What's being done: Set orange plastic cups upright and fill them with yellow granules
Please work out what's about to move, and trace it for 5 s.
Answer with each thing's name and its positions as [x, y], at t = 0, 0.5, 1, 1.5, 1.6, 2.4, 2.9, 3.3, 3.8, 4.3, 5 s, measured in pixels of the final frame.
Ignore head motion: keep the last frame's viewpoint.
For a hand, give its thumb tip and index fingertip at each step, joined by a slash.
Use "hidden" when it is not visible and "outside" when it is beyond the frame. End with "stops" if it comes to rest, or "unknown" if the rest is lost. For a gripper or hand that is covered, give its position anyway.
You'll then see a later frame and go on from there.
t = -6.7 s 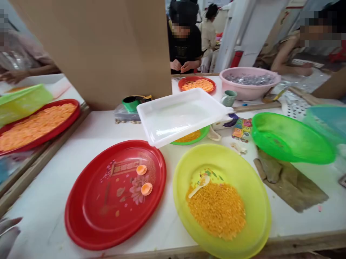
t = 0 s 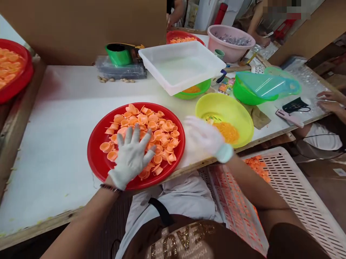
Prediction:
pile of light orange plastic cups: [143, 140] [134, 141] [137, 138] [138, 145] [137, 144] [136, 138] [139, 137] [138, 138] [137, 138] [137, 142] [138, 141]
left hand: [152, 145]/[147, 129] [147, 159]/[144, 141] [144, 159]/[142, 142] [130, 126]/[131, 124] [129, 125]/[130, 124] [149, 156]/[148, 155] [154, 155]/[152, 154] [145, 150]/[145, 148] [145, 152]/[145, 153] [133, 141]/[131, 137] [117, 156]/[117, 152]

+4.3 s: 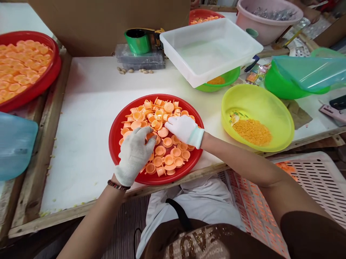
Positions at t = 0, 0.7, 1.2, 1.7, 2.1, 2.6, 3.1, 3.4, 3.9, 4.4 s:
dark orange plastic cups: hidden [135, 156] [110, 164] [101, 172] stops
pile of light orange plastic cups: [158, 137] [158, 136] [157, 137] [156, 135] [155, 134] [152, 131] [156, 133] [155, 132] [156, 133] [158, 135]
left hand: [154, 136]/[152, 131] [141, 152]/[140, 147] [116, 161]/[112, 157] [114, 167]/[106, 157] [180, 147]/[181, 138] [177, 138]/[178, 136] [181, 143]/[183, 139] [181, 138]/[181, 136] [181, 144]/[180, 143] [167, 130]/[170, 125]
right hand: [174, 127]/[172, 128] [165, 133]/[166, 135] [172, 138]/[172, 143] [168, 148]/[165, 151] [188, 140]/[185, 143] [193, 135]/[190, 130] [193, 135]/[194, 134] [189, 133]/[191, 134] [192, 144]/[195, 145] [184, 126]/[185, 128]

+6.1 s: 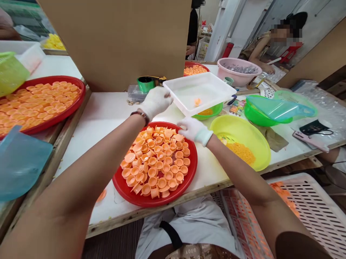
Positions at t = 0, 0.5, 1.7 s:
light orange plastic cup: hidden [159, 110] [180, 115]
left hand: [172, 101]/[169, 103] [159, 113]/[162, 109] [148, 129]/[147, 132]
right hand: [181, 129]/[178, 127] [192, 105]/[189, 97] [175, 128]/[177, 121]

